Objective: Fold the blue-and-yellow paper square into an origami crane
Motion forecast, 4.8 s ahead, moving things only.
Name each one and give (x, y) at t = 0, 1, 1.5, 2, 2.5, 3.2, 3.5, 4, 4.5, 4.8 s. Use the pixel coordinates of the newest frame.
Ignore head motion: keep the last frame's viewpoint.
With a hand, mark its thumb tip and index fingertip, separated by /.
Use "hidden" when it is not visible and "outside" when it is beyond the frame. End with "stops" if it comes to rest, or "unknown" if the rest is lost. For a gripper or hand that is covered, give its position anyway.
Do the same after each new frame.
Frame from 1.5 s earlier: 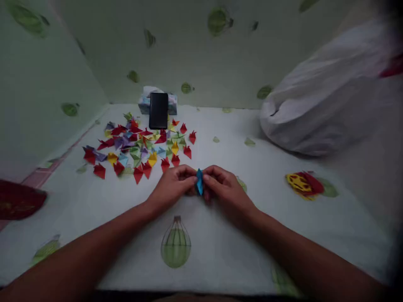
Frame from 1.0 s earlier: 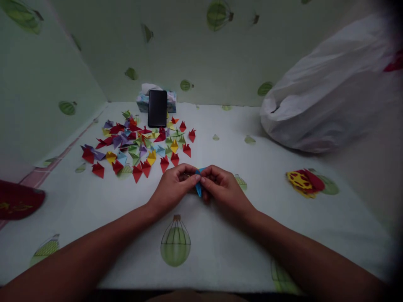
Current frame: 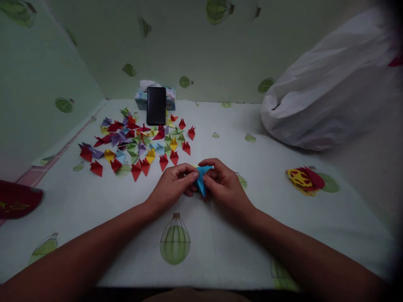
left hand: (204, 173)/(200, 177) (202, 178)/(201, 174) (200, 180)/(204, 177) (202, 181)/(203, 177) (202, 173)/(203, 178) (206, 178)/(201, 178) (202, 176)/(201, 178) (201, 179)/(199, 181) (201, 179)/(199, 183) (200, 175)/(198, 181)
right hand: (200, 177)/(199, 169) (206, 177)/(205, 179) (203, 179)/(204, 177) (204, 178)/(204, 177) (202, 178)/(204, 176) (202, 178)/(204, 175) (202, 177)/(203, 175) (203, 177)/(204, 174) (200, 176)/(204, 183) (203, 168)/(205, 179)

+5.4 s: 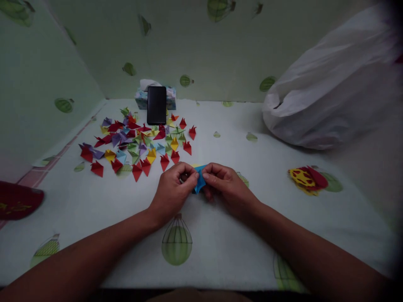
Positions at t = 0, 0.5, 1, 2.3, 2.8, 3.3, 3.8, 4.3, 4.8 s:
left hand: (199, 174)/(196, 180) (200, 176)/(197, 177) (201, 180)/(197, 182) (202, 176)/(200, 178) (201, 175)/(199, 181) (206, 176)/(201, 179) (205, 176)/(200, 179) (202, 175)/(199, 181) (207, 179)/(201, 181)
right hand: (201, 174)/(204, 181) (199, 179)/(206, 183) (205, 182)/(211, 188) (202, 177)/(208, 183) stops

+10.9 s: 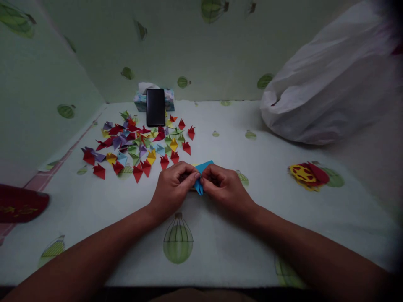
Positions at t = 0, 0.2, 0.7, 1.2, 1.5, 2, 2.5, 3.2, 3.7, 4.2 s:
blue folded origami paper: (199, 185) (199, 182) (198, 175) (195, 170) (198, 173) (202, 172) (203, 169) (199, 169) (199, 170) (202, 172)
left hand: (199, 173)/(198, 178) (197, 173)/(196, 176) (189, 169)/(186, 173) (188, 167)/(182, 166) (194, 168)/(193, 167) (196, 172)/(196, 171) (200, 174)/(198, 164) (202, 174)/(196, 172) (198, 175)/(195, 168) (199, 175)/(197, 174)
right hand: (201, 179)/(207, 187) (202, 176)/(206, 182) (201, 173)/(207, 178) (199, 175)/(201, 170) (200, 177)/(200, 176) (204, 176)/(204, 179) (201, 174)/(199, 176) (198, 175)/(204, 171) (200, 173)/(204, 177) (202, 173)/(207, 175)

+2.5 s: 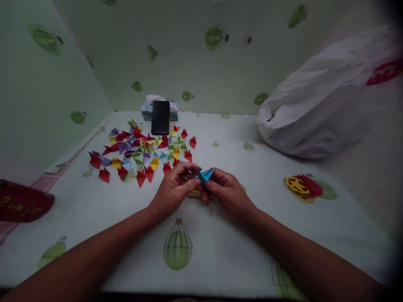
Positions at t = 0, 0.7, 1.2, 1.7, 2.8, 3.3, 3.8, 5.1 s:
blue folded origami paper: (205, 176) (201, 176) (201, 177) (204, 179) (201, 179) (202, 182) stops
left hand: (201, 181)/(200, 171) (203, 181)/(197, 179) (200, 182)/(197, 175) (201, 182)/(199, 181) (200, 175)/(197, 178) (201, 179)/(198, 182) stops

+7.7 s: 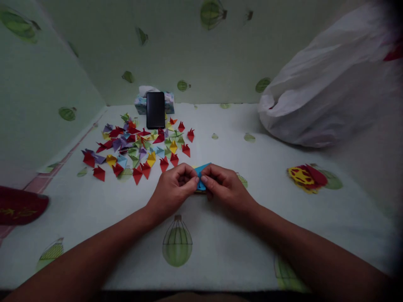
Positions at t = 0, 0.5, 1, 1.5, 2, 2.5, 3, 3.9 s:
blue folded origami paper: (200, 182) (200, 184) (198, 185) (200, 181) (199, 182) (203, 177) stops
left hand: (199, 179)/(195, 181) (201, 177)/(196, 179) (198, 174)/(197, 179) (198, 174)/(193, 169) (199, 178)/(194, 179) (199, 178)/(201, 171) (198, 175)/(197, 177) (197, 177)/(194, 168)
right hand: (201, 178)/(204, 185) (200, 180)/(204, 188) (200, 181)/(204, 188) (201, 176)/(207, 180) (200, 179)/(204, 178) stops

